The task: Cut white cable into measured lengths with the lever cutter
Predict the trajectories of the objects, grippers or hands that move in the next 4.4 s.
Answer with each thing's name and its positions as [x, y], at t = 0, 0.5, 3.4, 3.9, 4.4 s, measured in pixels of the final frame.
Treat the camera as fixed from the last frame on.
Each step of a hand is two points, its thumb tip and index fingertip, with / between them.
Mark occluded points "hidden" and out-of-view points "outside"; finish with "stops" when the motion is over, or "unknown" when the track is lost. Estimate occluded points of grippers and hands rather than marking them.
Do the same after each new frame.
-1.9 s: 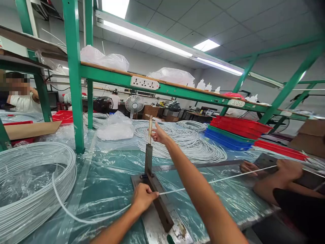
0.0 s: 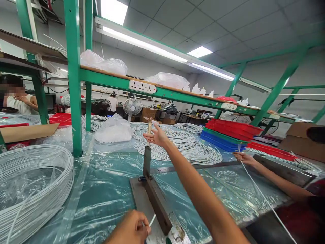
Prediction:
cutter lever with blade and brass handle: [148, 145] [145, 147] [145, 147] [145, 145] [181, 178]
white cable: [151, 222] [128, 188] [129, 203] [130, 203] [126, 207]
left hand: [152, 227]/[148, 233] [126, 164]/[126, 167] [157, 196]/[159, 203] [152, 195]/[151, 197] [151, 195]/[151, 197]
right hand: [155, 123]/[148, 129] [132, 181]/[127, 167] [149, 150]/[144, 153] [147, 126]/[141, 133] [186, 167]/[184, 176]

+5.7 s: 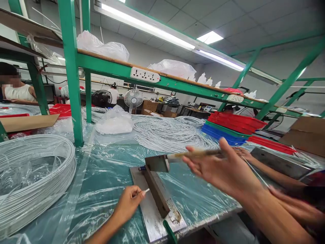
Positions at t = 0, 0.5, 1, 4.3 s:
cutter lever with blade and brass handle: [177, 157] [145, 137] stops
white cable: [129, 200] [130, 200] [122, 170] [129, 189]
left hand: [146, 189]/[142, 200] [139, 197]/[143, 200] [125, 166]/[129, 168] [153, 181]/[150, 186]
right hand: [213, 139]/[183, 146] [143, 116]/[142, 120] [141, 197]/[135, 191] [152, 115]/[145, 126]

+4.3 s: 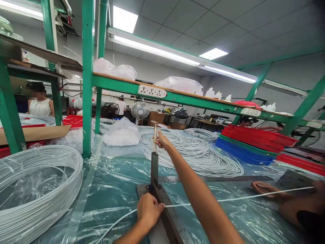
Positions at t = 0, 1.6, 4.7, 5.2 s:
white cable: [135, 211] [138, 210] [123, 223] [131, 214]

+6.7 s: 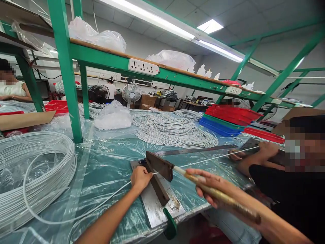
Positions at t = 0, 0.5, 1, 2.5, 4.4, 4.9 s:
cutter lever with blade and brass handle: [187, 175] [183, 185] [184, 179] [147, 132] stops
white cable: [128, 184] [127, 184] [129, 182] [156, 168] [120, 192] [127, 186]
left hand: [151, 173]/[149, 178] [151, 174]/[149, 178] [144, 173]/[138, 182] [163, 160]/[162, 156] [128, 182]/[130, 180] [156, 176]/[156, 182]
right hand: [194, 175]/[187, 171] [200, 216]/[186, 199] [213, 177]/[194, 170] [141, 188]/[136, 201] [108, 185]/[102, 209] [147, 164]/[145, 176]

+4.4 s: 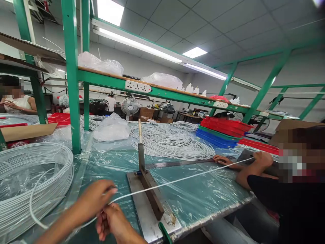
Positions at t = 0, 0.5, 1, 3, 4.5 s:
white cable: [114, 201] [122, 197] [124, 193] [119, 203] [153, 179]
left hand: [123, 190]/[124, 189] [150, 186]/[150, 192] [145, 185]/[147, 188] [143, 185]/[137, 194] [154, 173]/[153, 164]
right hand: [104, 193]/[96, 218] [140, 172]/[138, 184] [141, 126]/[137, 129] unknown

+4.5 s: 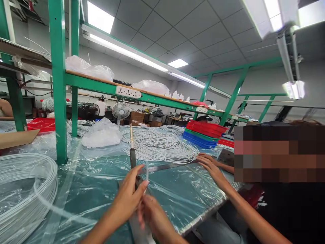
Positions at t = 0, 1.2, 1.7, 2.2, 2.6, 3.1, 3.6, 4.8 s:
cutter lever with blade and brass handle: [132, 148] [132, 148] [132, 148] [132, 148] [132, 148] [136, 146] [165, 187] hidden
white cable: [146, 186] hidden [99, 225] [112, 212] [113, 207] [116, 213] [116, 214] [107, 220]
right hand: [140, 190]/[135, 206] outside/[117, 231] [93, 217]/[80, 240] unknown

